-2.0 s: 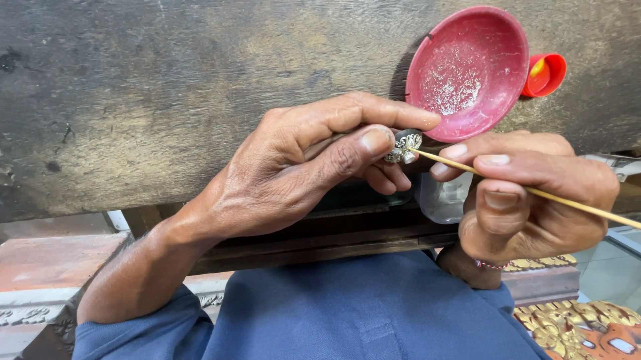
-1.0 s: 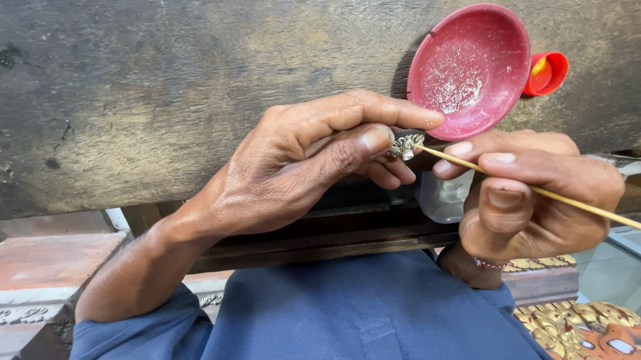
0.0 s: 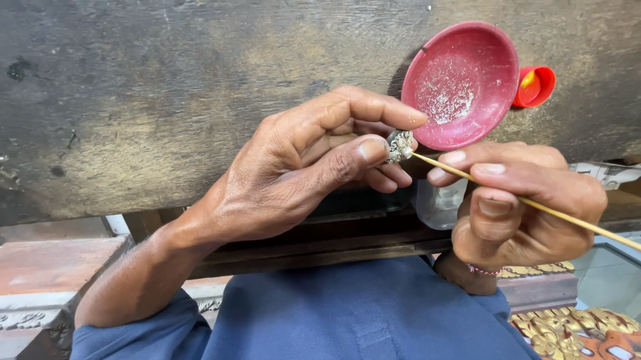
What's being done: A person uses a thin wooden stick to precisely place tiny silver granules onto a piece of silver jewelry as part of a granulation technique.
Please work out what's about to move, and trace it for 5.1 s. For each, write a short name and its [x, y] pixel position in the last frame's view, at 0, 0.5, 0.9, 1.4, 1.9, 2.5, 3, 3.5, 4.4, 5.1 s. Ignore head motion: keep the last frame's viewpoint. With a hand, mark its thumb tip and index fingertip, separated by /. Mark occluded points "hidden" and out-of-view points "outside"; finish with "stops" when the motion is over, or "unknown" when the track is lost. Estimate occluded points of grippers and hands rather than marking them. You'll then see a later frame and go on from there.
left hand: [379, 145]/[415, 123] [380, 148]/[413, 123] [379, 149]/[415, 125] [380, 148]/[415, 127] [382, 150]/[415, 125] [381, 152]/[418, 126] [379, 153]/[419, 133] [380, 153]/[424, 135] stops
right hand: [498, 190]/[491, 172] [495, 185]/[485, 168] [490, 181]/[477, 168] [489, 182]/[473, 164] [491, 184]/[475, 166] [492, 187]/[479, 167] [491, 186]/[487, 171] [495, 184]/[486, 172] [492, 186]/[484, 170] [494, 186]/[491, 173]

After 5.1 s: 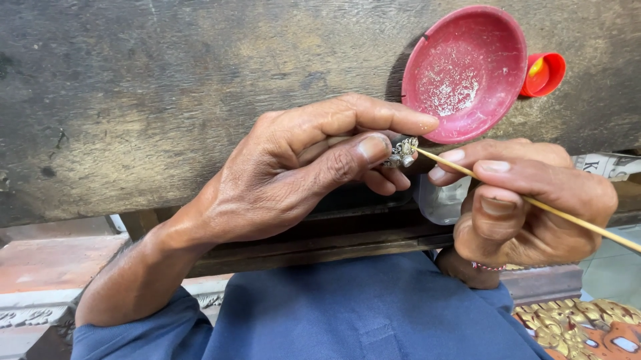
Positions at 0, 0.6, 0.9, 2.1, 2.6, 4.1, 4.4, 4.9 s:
thin wooden stick: [534, 202] [544, 205] [547, 207] [537, 209] [537, 209] [580, 266] [569, 257] [544, 233]
ornate silver ring: [402, 152] [404, 150] [404, 152] [402, 156] [403, 155] [405, 162] stops
left hand: [381, 144]/[429, 125] [381, 147]/[426, 124] [378, 149]/[427, 128] [383, 149]/[429, 130] [381, 149]/[431, 130] [389, 160]/[427, 135] stops
right hand: [501, 182]/[497, 168] [503, 182]/[495, 170] [503, 189]/[493, 168] [502, 188]/[490, 171] [503, 190]/[494, 174] [518, 195]/[509, 174] [525, 194]/[522, 167] [508, 193]/[497, 172]

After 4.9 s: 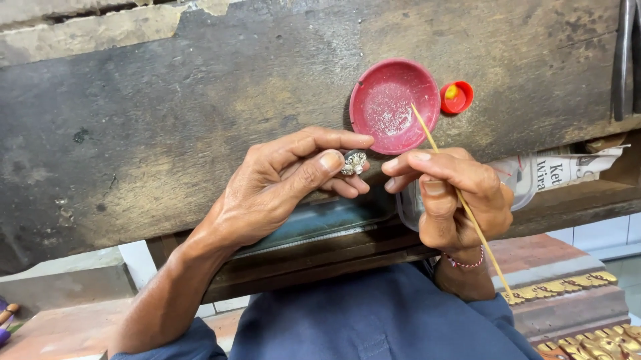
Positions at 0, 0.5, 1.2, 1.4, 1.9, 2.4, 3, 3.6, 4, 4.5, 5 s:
thin wooden stick: [463, 201] [536, 188] [567, 131] [568, 133] [566, 135] [561, 133] [478, 169] [461, 172] [455, 174] [452, 174] [450, 175]
ornate silver ring: [354, 162] [353, 158] [354, 157] [354, 157] [354, 158] [355, 156] [339, 145] [341, 147] stops
left hand: [338, 160]/[368, 143] [337, 154]/[366, 140] [337, 157]/[362, 141] [337, 157]/[362, 141] [336, 159]/[361, 143] [336, 159]/[360, 139] [320, 156]/[351, 126] [320, 153]/[354, 126] [318, 153]/[356, 131] stops
right hand: [431, 175]/[421, 162] [538, 194]/[511, 124] [520, 108]/[505, 103] [516, 107]/[501, 102] [510, 105]/[497, 100] [512, 108]/[499, 105] [462, 165]/[457, 151] [435, 168]/[431, 156] [427, 170]/[420, 158] [422, 169]/[417, 160] [417, 169]/[416, 160]

